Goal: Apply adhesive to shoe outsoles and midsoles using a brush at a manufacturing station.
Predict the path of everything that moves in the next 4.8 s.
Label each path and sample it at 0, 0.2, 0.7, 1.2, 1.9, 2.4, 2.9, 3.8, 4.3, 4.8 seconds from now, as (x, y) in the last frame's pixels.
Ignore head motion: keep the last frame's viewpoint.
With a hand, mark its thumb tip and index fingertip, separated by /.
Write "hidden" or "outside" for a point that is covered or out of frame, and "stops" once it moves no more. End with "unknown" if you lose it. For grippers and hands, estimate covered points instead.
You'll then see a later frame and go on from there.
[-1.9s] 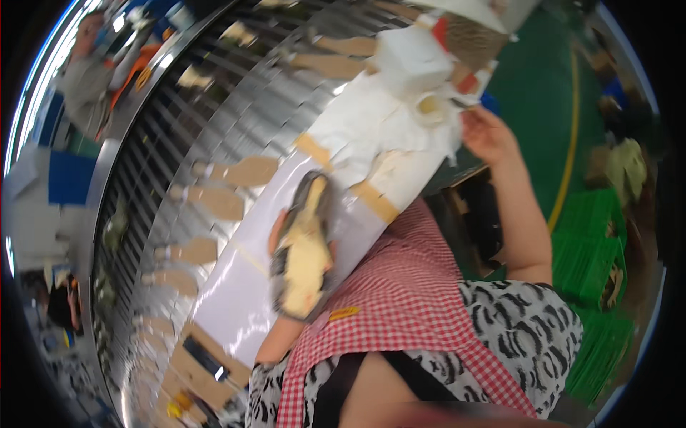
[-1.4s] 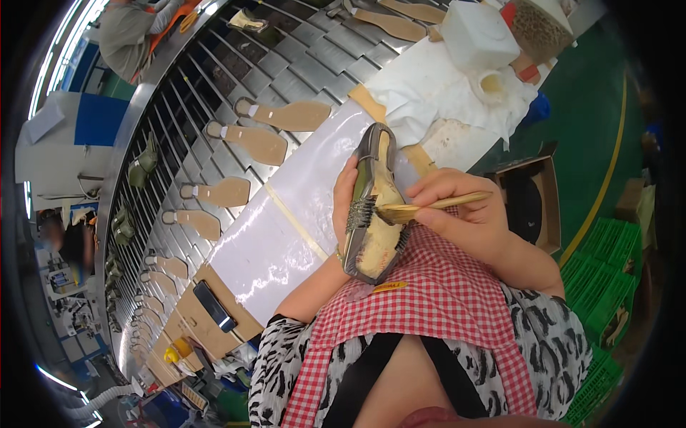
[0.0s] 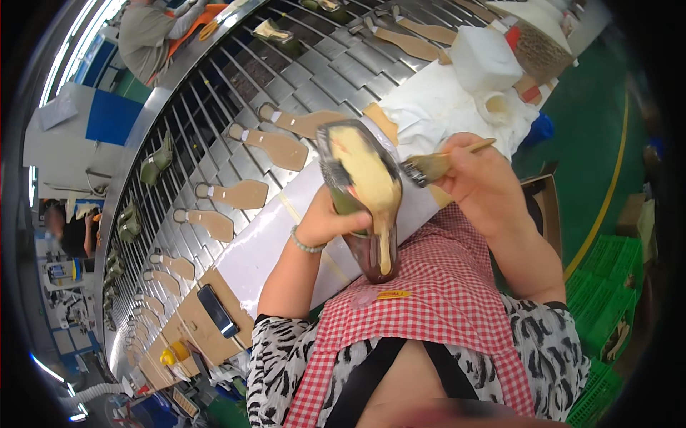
wooden-handled glue brush: (445, 159) (433, 183) (441, 185) (526, 117) (523, 115) (518, 113) (465, 210) (430, 233) (443, 222) (426, 198)
silver shoe upper on green last: (362, 195) (380, 207) (393, 215) (374, 215) (336, 206) (332, 212) (370, 207) (376, 212) (352, 193) (351, 239)
left hand: (369, 217)/(373, 175) (386, 244)/(392, 200) (395, 254)/(407, 208) (373, 236)/(375, 208) (304, 203)/(340, 189) (297, 196)/(326, 185) (351, 183)/(370, 176) (362, 191)/(375, 181) (333, 180)/(347, 166) (385, 252)/(345, 203)
right hand: (458, 149)/(443, 143) (430, 188)/(425, 175) (431, 193)/(430, 181) (522, 120)/(526, 114) (524, 111)/(522, 111) (530, 116)/(524, 116) (459, 220)/(454, 207) (420, 244)/(417, 236) (438, 233)/(434, 222) (417, 205)/(415, 196)

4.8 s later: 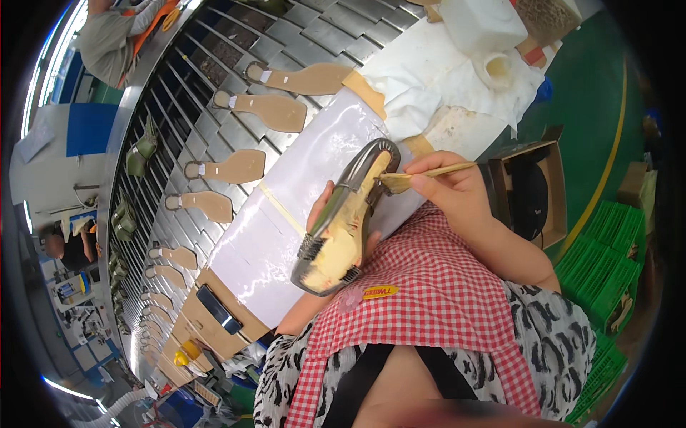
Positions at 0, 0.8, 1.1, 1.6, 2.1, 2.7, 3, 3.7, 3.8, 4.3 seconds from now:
wooden-handled glue brush: (426, 174) (420, 189) (413, 198) (479, 184) (465, 145) (418, 119) (443, 122) (549, 91) (549, 94) (557, 100)
silver shoe upper on green last: (345, 219) (352, 227) (351, 222) (190, 89) (197, 41) (218, 29) stops
silver shoe upper on green last: (140, 151) (140, 151) (140, 151) (140, 151) (140, 151) (145, 143) (151, 154) (243, 186) (252, 193) (286, 223)
left hand: (382, 233)/(334, 183) (372, 246)/(333, 200) (379, 244)/(343, 194) (139, 106)/(159, 76) (183, 45)/(175, 43) (147, 153)/(130, 137) (150, 169)/(135, 163) (229, 210)/(213, 171) (253, 217)/(228, 176) (337, 226)/(288, 190)
right hand: (415, 182)/(412, 172) (409, 194)/(408, 186) (404, 205)/(402, 197) (470, 192)/(473, 175) (455, 152)/(459, 138) (413, 125)/(419, 113) (437, 126)/(442, 113) (556, 97)/(560, 91) (550, 96)/(553, 90) (558, 98)/(556, 94)

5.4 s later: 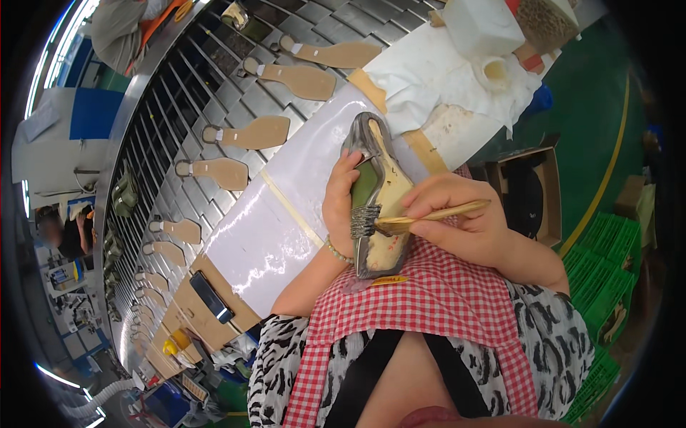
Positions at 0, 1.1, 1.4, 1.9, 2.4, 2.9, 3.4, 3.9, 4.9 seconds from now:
wooden-handled glue brush: (429, 217) (452, 121) (430, 159) (433, 175) (530, 83) (508, 80) (515, 89) (517, 119) (419, 223)
silver shoe upper on green last: (375, 196) (334, 171) (375, 172) (381, 179) (360, 186) (333, 181) (335, 180) (355, 177) (370, 184)
left hand: (375, 187)/(356, 167) (327, 197)/(352, 145) (372, 232)/(389, 163) (375, 237)/(394, 176) (335, 204)/(361, 179) (266, 191)/(332, 161) (262, 183)/(330, 152) (314, 160)/(365, 155) (346, 172)/(374, 162)
right hand: (422, 225)/(420, 212) (471, 118)/(457, 110) (419, 168)/(416, 155) (424, 178)/(421, 168) (522, 85)/(525, 80) (506, 86)/(509, 83) (516, 81)/(514, 89) (521, 119)/(511, 111) (410, 237)/(406, 227)

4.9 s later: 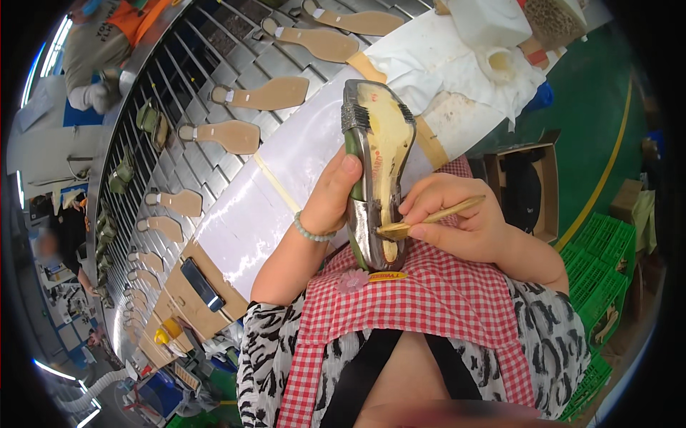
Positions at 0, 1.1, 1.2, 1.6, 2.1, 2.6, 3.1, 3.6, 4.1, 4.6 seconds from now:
wooden-handled glue brush: (429, 218) (445, 210) (467, 188) (449, 156) (415, 182) (430, 169) (415, 192) (421, 180) (467, 153) (484, 154)
silver shoe upper on green last: (377, 171) (367, 169) (346, 154) (327, 196) (342, 207) (344, 207) (345, 208) (345, 207) (308, 172) (170, 38)
left hand: (350, 155)/(381, 143) (336, 152)/(374, 143) (312, 152)/(350, 128) (371, 216)/(306, 167) (394, 231)/(328, 174) (388, 236)/(316, 181) (390, 233)/(321, 184) (391, 235)/(316, 191) (289, 201)/(281, 148) (158, 39)/(157, 28)
right hand: (418, 232)/(415, 221) (435, 226)/(432, 214) (457, 203)/(453, 189) (442, 161)/(437, 150) (405, 189)/(402, 183) (418, 172)/(416, 165) (405, 196)/(402, 191) (410, 185)/(409, 180) (461, 156)/(461, 141) (477, 157)/(480, 141)

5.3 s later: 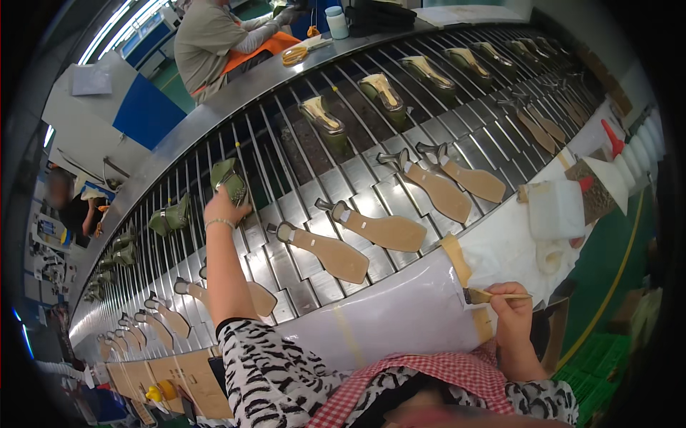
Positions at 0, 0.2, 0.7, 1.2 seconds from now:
wooden-handled glue brush: (496, 296) (502, 295) (570, 258) (555, 257)
silver shoe upper on green last: (228, 184) (226, 189) (262, 287) (342, 332)
left hand: (244, 206)/(224, 185) (241, 214)/(224, 197) (193, 254)/(214, 241) (348, 335)/(341, 307)
right hand: (494, 298)/(496, 290) (503, 297)/(503, 290) (571, 260)/(575, 255) (554, 259)/(557, 253)

